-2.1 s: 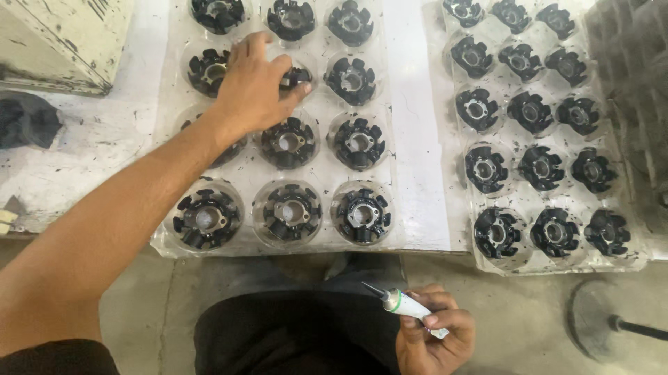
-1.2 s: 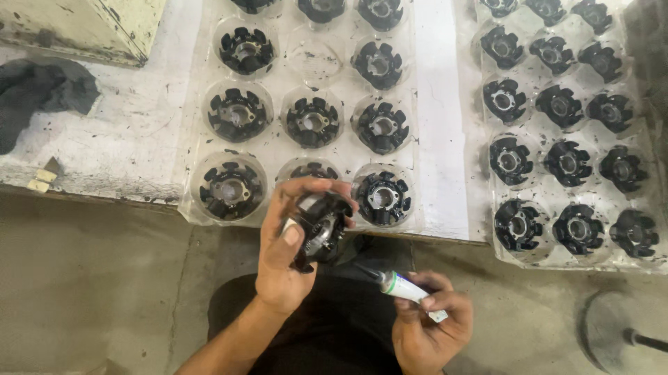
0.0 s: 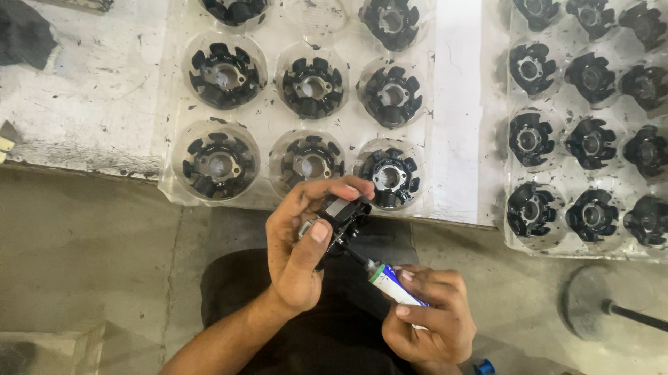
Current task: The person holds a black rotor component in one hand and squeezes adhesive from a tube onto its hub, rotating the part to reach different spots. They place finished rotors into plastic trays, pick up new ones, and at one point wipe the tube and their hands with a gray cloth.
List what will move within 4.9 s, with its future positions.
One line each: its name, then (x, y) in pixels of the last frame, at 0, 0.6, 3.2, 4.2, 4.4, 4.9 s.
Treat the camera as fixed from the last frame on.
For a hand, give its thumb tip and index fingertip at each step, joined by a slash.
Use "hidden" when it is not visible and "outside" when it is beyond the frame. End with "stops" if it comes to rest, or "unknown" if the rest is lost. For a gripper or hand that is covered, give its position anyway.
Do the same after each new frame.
adhesive tube: (394, 288) (399, 287) (438, 253) (415, 313) (406, 314) (409, 308)
black rotor: (334, 226) (328, 224) (319, 13) stops
black rotor: hidden hidden hidden (316, 268) (317, 274) (325, 256)
left hand: (325, 226)/(349, 193) (284, 208)/(323, 181) unknown
right hand: (401, 292)/(407, 301) (404, 284)/(416, 300) (432, 263)/(457, 266) (408, 303)/(434, 331) (410, 313)/(419, 335) (412, 310)/(422, 330)

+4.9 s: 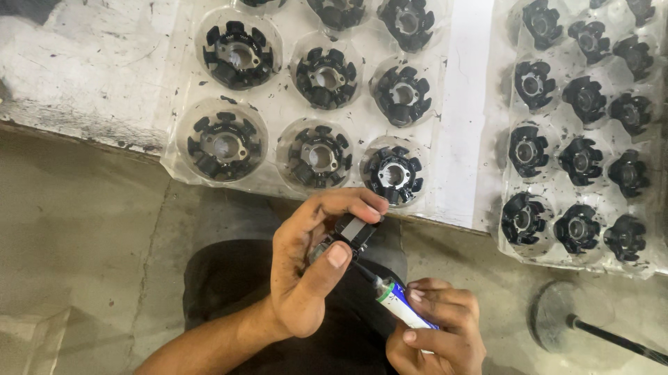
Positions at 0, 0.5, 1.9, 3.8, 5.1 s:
adhesive tube: (402, 306) (405, 303) (402, 293) (437, 244) (410, 238)
black rotor: (344, 240) (345, 234) (326, 228) hidden hidden
black rotor: (406, 22) (406, 22) (406, 22) (406, 22) (367, 181)
left hand: (341, 248)/(366, 218) (328, 233)/(356, 209) (289, 202)/(329, 187) (387, 12)/(376, 7) (336, 193)/(366, 135)
right hand: (404, 309)/(414, 327) (406, 307)/(421, 325) (407, 289)/(431, 311) (445, 254)/(456, 241) (413, 250)/(431, 239)

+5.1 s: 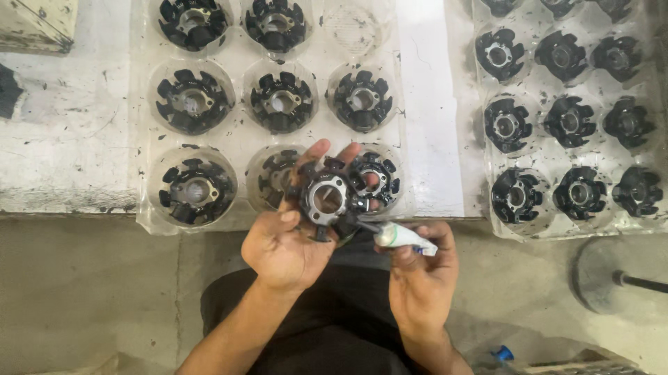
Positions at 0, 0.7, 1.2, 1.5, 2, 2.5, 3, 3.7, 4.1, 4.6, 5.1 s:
adhesive tube: (401, 236) (395, 291) (398, 294) (403, 297) (409, 300) (411, 289) (410, 288) (424, 197) (420, 195) (445, 195) (403, 278)
black rotor: (328, 198) (324, 235) (331, 228) (331, 229) (316, 228) (327, 231) (331, 228) (361, 25) (351, 24) stops
black rotor: hidden hidden hidden hidden hidden hidden hidden hidden hidden (342, 151) (320, 223)
left hand: (295, 218)/(325, 149) (316, 243)/(343, 214) (315, 232)/(346, 212) (315, 232)/(345, 214) (271, 219)/(311, 189) (288, 215)/(328, 198) (290, 206)/(334, 194) outside unknown
right hand: (405, 249)/(422, 234) (398, 289)/(419, 297) (406, 304)/(419, 304) (408, 302)/(420, 301) (412, 298)/(435, 307) (411, 281)/(435, 295) (412, 281)/(435, 293) (422, 203)/(445, 207) (418, 202)/(439, 207) (441, 210)/(464, 200) (397, 275)/(433, 290)

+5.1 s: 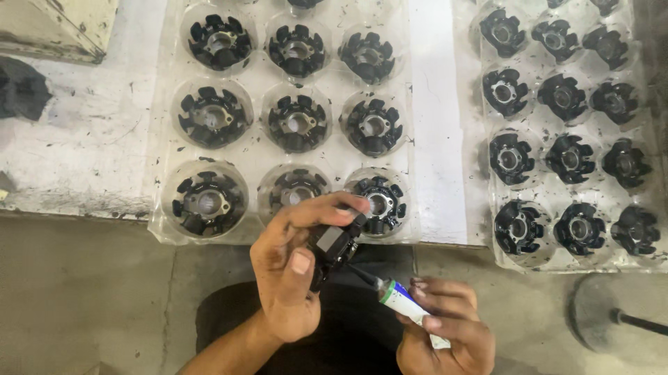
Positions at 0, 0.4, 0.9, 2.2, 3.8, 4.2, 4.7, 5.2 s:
adhesive tube: (405, 304) (402, 314) (404, 315) (412, 312) (441, 245) (420, 263) (394, 276) (395, 272)
black rotor: (334, 246) (340, 257) (339, 250) (339, 249) outside stops
black rotor: hidden hidden hidden hidden outside (269, 165) (310, 202) (312, 202)
left hand: (303, 253)/(339, 221) (316, 255)/(354, 232) (316, 245)/(353, 230) (301, 224)/(339, 212) outside (222, 163)/(264, 119) (281, 201)/(326, 183) (280, 187)/(326, 172)
right hand: (399, 301)/(435, 318) (402, 312)/(422, 329) (410, 313)/(424, 331) (407, 298)/(440, 327) (440, 247)/(466, 255) (415, 267)/(439, 268) (381, 288)/(408, 286) (383, 277)/(409, 277)

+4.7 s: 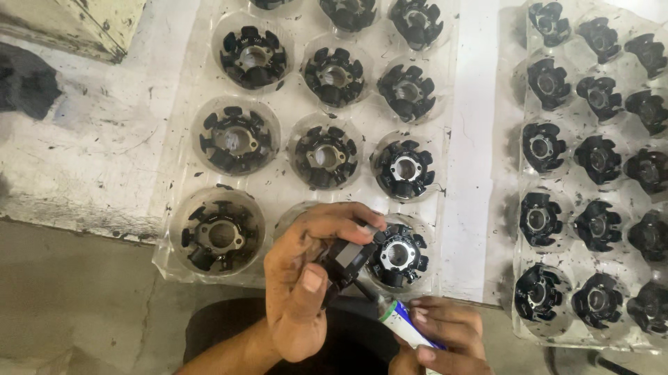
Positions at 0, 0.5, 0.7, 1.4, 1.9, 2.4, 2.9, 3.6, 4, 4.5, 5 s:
adhesive tube: (405, 326) (408, 325) (409, 326) (421, 327) (415, 323) (500, 293) (497, 271) (488, 138) outside outside outside
black rotor: (334, 76) (334, 76) (334, 76) (334, 76) (334, 76) (334, 76) (334, 76) (334, 76) (319, 112) (326, 118) (391, 119)
black rotor: (349, 9) (349, 9) (349, 9) (349, 9) (349, 9) (349, 9) (349, 9) (349, 9) (340, 9) (353, 20) (470, 37)
black rotor: (407, 91) (407, 91) (407, 91) (407, 91) (407, 91) (407, 91) (407, 91) (407, 91) (391, 122) (396, 132) (472, 161)
black rotor: (416, 20) (416, 20) (416, 20) (416, 20) (416, 20) (416, 20) (416, 20) (416, 20) (409, 23) (423, 37) (539, 78)
black rotor: (342, 262) (343, 259) (343, 258) (345, 255) (343, 250) (302, 86) outside outside outside outside outside
clear plastic tray of rotors: (329, 99) (329, 99) (329, 99) (329, 99) (329, 99) (329, 99) (329, 99) (329, 99) (316, 100) (325, 111) (404, 107)
left hand: (316, 266)/(359, 239) (314, 245)/(359, 224) (312, 245)/(358, 224) (299, 227)/(345, 214) (302, 219)/(348, 211) (271, 40)/(303, 48) outside (154, 185)/(104, 166) (271, 306)/(253, 301) (254, 348)/(233, 338) (243, 331)/(223, 304)
right hand: (389, 334)/(421, 342) (393, 324)/(425, 337) (394, 327)/(428, 338) (407, 314)/(442, 345) (406, 314)/(442, 341) (510, 301)/(527, 298) (503, 279)/(515, 267) (472, 155)/(466, 136) outside outside outside

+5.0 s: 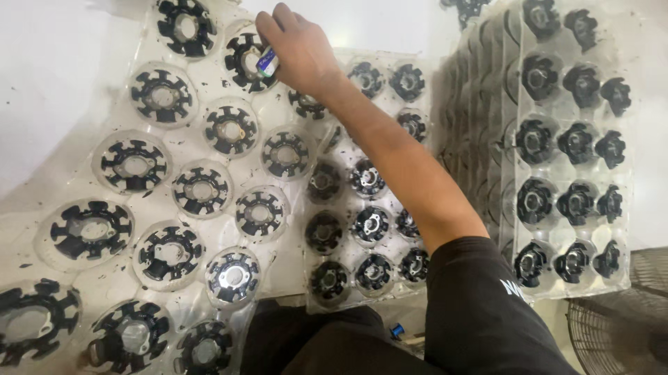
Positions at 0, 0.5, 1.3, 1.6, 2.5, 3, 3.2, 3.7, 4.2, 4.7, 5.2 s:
adhesive tube: (268, 63) (393, 49) (344, 119) (345, 162) (435, 282) (464, 314) (465, 351) (458, 368) (460, 366) (464, 363) (462, 351)
black rotor: (202, 190) (351, 169) (368, 174) (374, 175) stops
black rotor: (232, 130) (370, 119) (374, 125) stops
black rotor: (261, 214) (398, 187) (421, 176) stops
black rotor: (285, 154) (421, 135) (419, 127) stops
black rotor: (186, 25) (344, 38) (321, 71) stops
black rotor: (249, 61) (387, 56) (362, 73) (362, 73) (388, 131) (382, 280) (416, 347) outside (440, 372) (420, 345) (402, 307)
clear plastic tray of rotors: (198, 190) (350, 173) (374, 179) stops
left hand: (152, 346)/(132, 332) (296, 305)/(279, 294) (307, 342)/(291, 341) (277, 181)/(257, 170) (377, 127)/(368, 122) (341, 294)/(367, 210) (390, 354)/(401, 278) outside/(439, 323) outside/(435, 311) (369, 331)/(398, 274) (351, 279)/(392, 253)
right hand: (273, 52)/(266, 31) (401, 39)/(399, 18) (321, 121)/(323, 124) (345, 164)/(336, 158) (436, 288)/(441, 272) (452, 317)/(481, 316) (452, 341)/(490, 361) (453, 370)/outside (451, 365)/outside (453, 363)/outside (449, 352)/(480, 374)

